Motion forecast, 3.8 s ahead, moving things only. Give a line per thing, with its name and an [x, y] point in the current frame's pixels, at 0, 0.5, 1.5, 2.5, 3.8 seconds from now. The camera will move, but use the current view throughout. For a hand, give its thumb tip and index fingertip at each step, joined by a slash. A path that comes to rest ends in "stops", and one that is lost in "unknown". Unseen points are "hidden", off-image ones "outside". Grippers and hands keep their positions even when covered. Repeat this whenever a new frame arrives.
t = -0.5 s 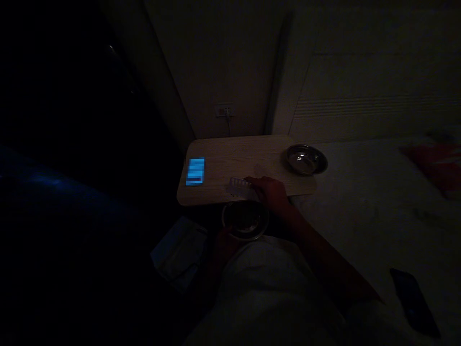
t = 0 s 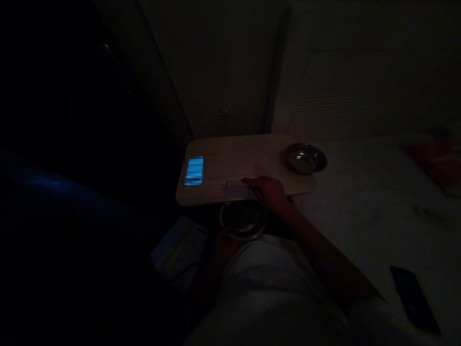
white slotted plastic scraper: [241, 189] [246, 188] [249, 186] [251, 190] [250, 191]
right hand: [250, 187]/[242, 180] [259, 185]/[250, 178] [262, 186]/[253, 178] [264, 188]/[255, 182] [263, 190]/[254, 183]

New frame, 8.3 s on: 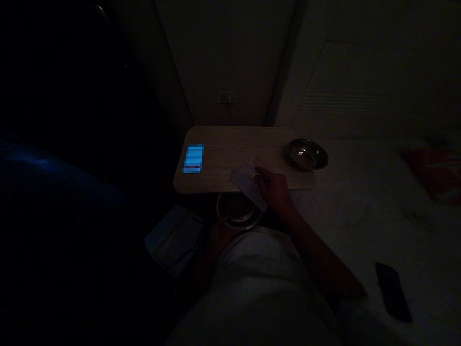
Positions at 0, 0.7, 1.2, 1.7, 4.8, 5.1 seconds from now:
white slotted plastic scraper: [249, 185] [237, 177] [238, 180] [241, 176] [318, 166] [317, 188]
steel bowl with dark contents: [239, 210] [234, 209] [234, 208] [234, 208] [231, 142] [233, 141]
shiny steel bowl: [308, 154] [308, 154] [308, 154] [308, 154] [308, 154] [297, 168]
left hand: [228, 214]/[236, 208] [225, 214]/[235, 211] [224, 215]/[234, 210] [224, 215]/[233, 208] [220, 139]/[216, 143] [224, 148]/[216, 146]
right hand: [258, 177]/[252, 168] [246, 173]/[239, 164] [252, 179]/[242, 170] [254, 174]/[248, 165] [311, 164]/[310, 166] unknown

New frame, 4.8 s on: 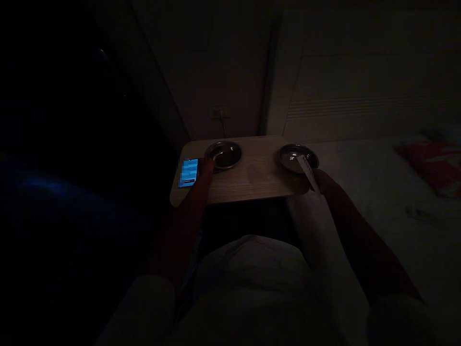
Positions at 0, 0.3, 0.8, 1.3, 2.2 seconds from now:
white slotted plastic scraper: [307, 172] [307, 194] [307, 239] [305, 239] [285, 175]
shiny steel bowl: [298, 159] [288, 174] [271, 202] [256, 228] [258, 221]
left hand: [213, 153]/[210, 157] [216, 162]/[209, 160] [245, 211]/[244, 203] [247, 239]/[244, 226] [257, 245]/[252, 236]

